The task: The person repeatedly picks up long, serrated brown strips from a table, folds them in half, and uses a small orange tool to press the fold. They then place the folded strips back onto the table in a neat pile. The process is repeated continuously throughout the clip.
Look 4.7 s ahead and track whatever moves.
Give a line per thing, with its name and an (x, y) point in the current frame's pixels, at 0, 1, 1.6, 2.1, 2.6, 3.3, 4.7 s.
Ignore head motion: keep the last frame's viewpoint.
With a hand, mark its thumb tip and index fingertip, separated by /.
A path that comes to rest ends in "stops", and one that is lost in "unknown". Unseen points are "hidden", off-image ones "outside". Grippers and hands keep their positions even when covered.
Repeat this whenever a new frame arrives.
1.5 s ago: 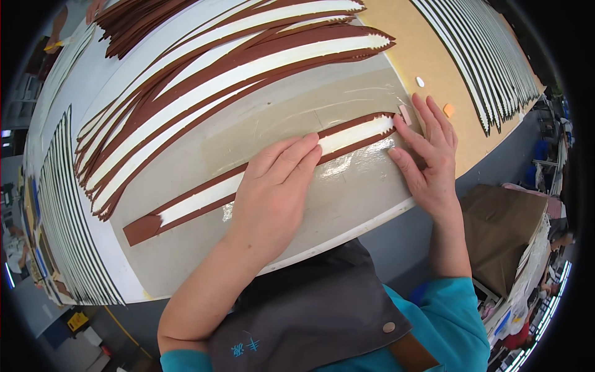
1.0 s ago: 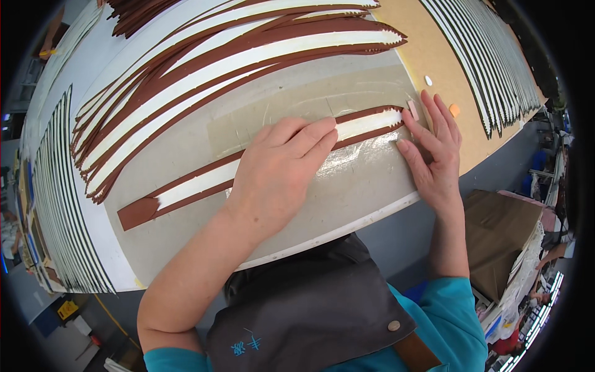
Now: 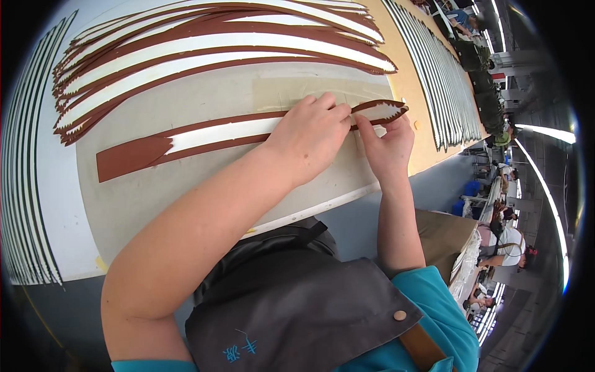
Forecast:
brown strip with white lining (square folded ends): (256, 128) (242, 132) (247, 129) (264, 129) (269, 126) (262, 126) (234, 135)
left hand: (324, 135)/(344, 122) (325, 133)/(332, 113) (322, 133)/(329, 109) (305, 143)/(322, 112) (301, 141)/(316, 134) (290, 146)/(307, 133) (293, 133)/(304, 122)
right hand: (360, 120)/(360, 114) (354, 143)/(347, 123) (342, 150)/(341, 119) (343, 145)/(340, 120) (344, 150)/(345, 123) (346, 160)/(346, 124) (343, 140)/(344, 120)

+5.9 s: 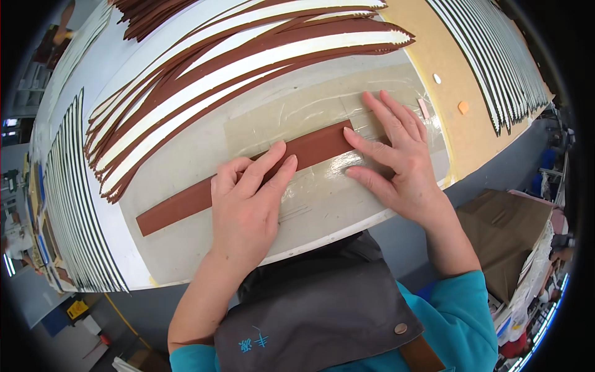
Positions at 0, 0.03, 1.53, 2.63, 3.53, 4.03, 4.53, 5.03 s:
brown strip with white lining (square folded ends): (246, 170) (245, 172) (230, 173) (217, 180) stops
small orange tool: (463, 108) (463, 108) hidden (472, 100) (308, 125) (304, 122) (304, 121) (321, 148)
left hand: (275, 186)/(290, 162) (274, 189)/(288, 164) (270, 198)/(274, 165) (279, 196)/(280, 167) (284, 199)/(283, 169) (281, 197)/(281, 166) (281, 196)/(281, 167) (283, 195)/(275, 165)
right hand: (357, 172)/(347, 134) (357, 172)/(348, 134) (449, 108)/(451, 87) (466, 100)/(469, 98) (287, 130)/(292, 124) (285, 127)/(293, 123) (287, 123)/(295, 120) (300, 154)/(310, 150)

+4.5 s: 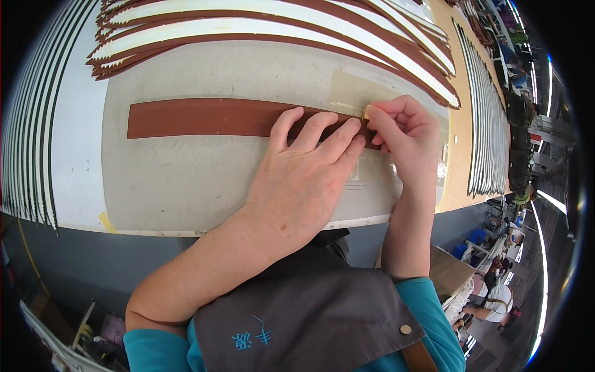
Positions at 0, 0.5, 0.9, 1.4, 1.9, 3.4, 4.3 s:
brown strip with white lining (square folded ends): (260, 118) (261, 116) (259, 117) (259, 115) (275, 116) (336, 57) (337, 63)
small orange tool: (368, 113) (372, 143) (364, 140) (427, 150) hidden hidden hidden
left hand: (339, 166)/(357, 139) (339, 166)/(352, 135) (339, 165)/(352, 133) (339, 165)/(353, 133) (249, 184)/(259, 168) (238, 40)/(229, 23) (224, 42)/(222, 25)
right hand: (373, 108)/(375, 109) (371, 138)/(377, 139) (364, 138)/(371, 139) (431, 149)/(433, 148) (443, 149)/(445, 140) (424, 88)/(429, 88) (424, 94)/(429, 91)

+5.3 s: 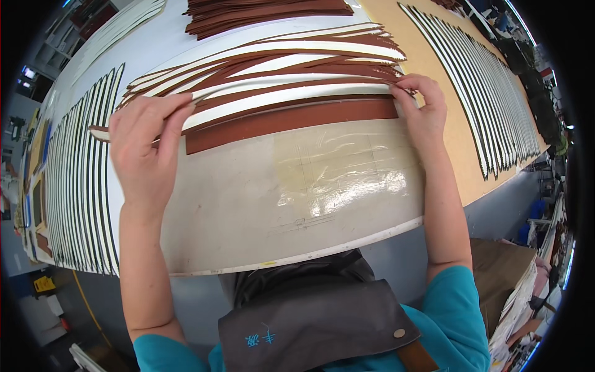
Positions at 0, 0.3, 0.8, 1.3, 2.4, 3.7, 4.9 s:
brown strip with white lining (pointed end): (270, 84) (275, 165) (306, 181) (312, 172) (302, 178) (268, 179) (269, 183)
left hand: (181, 112)/(182, 100) (144, 197)/(140, 174) (299, 220)/(313, 188) (288, 193)/(299, 170) (343, 181)/(364, 163) (368, 171)/(369, 149) (350, 167)/(351, 151)
right hand: (395, 91)/(400, 83) (404, 137)/(405, 126) (406, 186)/(412, 164) (400, 180)/(410, 153) (405, 176)/(412, 149) (379, 158)/(379, 153) (365, 191)/(362, 160)

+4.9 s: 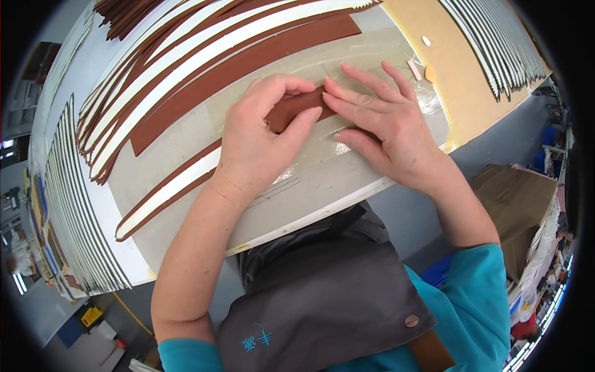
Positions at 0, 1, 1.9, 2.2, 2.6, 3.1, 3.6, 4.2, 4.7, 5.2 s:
brown strip with white lining (pointed end): (218, 160) (205, 165) (204, 167) (209, 166) (217, 158) (219, 154) (213, 159) (213, 163) (205, 162) (197, 165)
left hand: (312, 111)/(308, 91) (280, 152)/(290, 118) (272, 133)/(269, 113) (265, 147)/(269, 127) (261, 150)/(271, 131) (262, 151)/(272, 130) (248, 180)/(249, 147) (270, 177)/(265, 138) (271, 169)/(262, 134) (275, 169)/(268, 133)
right hand: (344, 135)/(327, 98) (330, 144)/(312, 99) (333, 108)/(330, 83) (342, 122)/(333, 102) (347, 139)/(338, 104) (348, 133)/(338, 105) (355, 121)/(342, 101) (361, 116)/(346, 97) (443, 74)/(445, 58) (437, 70)/(443, 63)

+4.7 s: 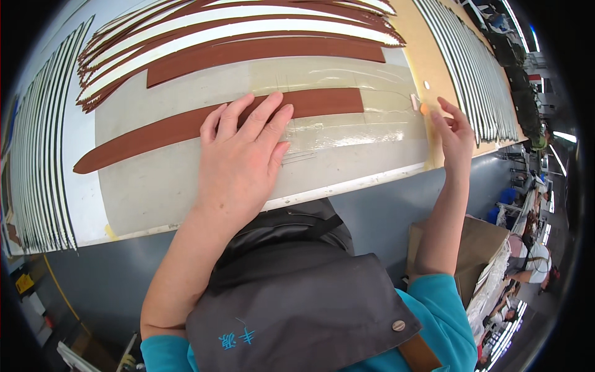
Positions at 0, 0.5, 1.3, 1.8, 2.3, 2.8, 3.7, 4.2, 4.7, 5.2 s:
brown strip with white lining (pointed end): (218, 119) (204, 122) (198, 131) (199, 130) (197, 128) (196, 129) (194, 130) (206, 124) (217, 122) hidden
small orange tool: (425, 110) (427, 110) (287, 90) (288, 92) (298, 116) (296, 120) (297, 91) (441, 106) stops
right hand: (430, 113)/(434, 102) (426, 109)/(431, 106) (304, 83)/(307, 81) (304, 84)/(306, 82) (311, 106)/(312, 104) (308, 110)/(311, 109) (308, 80)/(311, 79) (443, 99)/(444, 96) (344, 117)/(354, 88) (270, 164)/(263, 60)

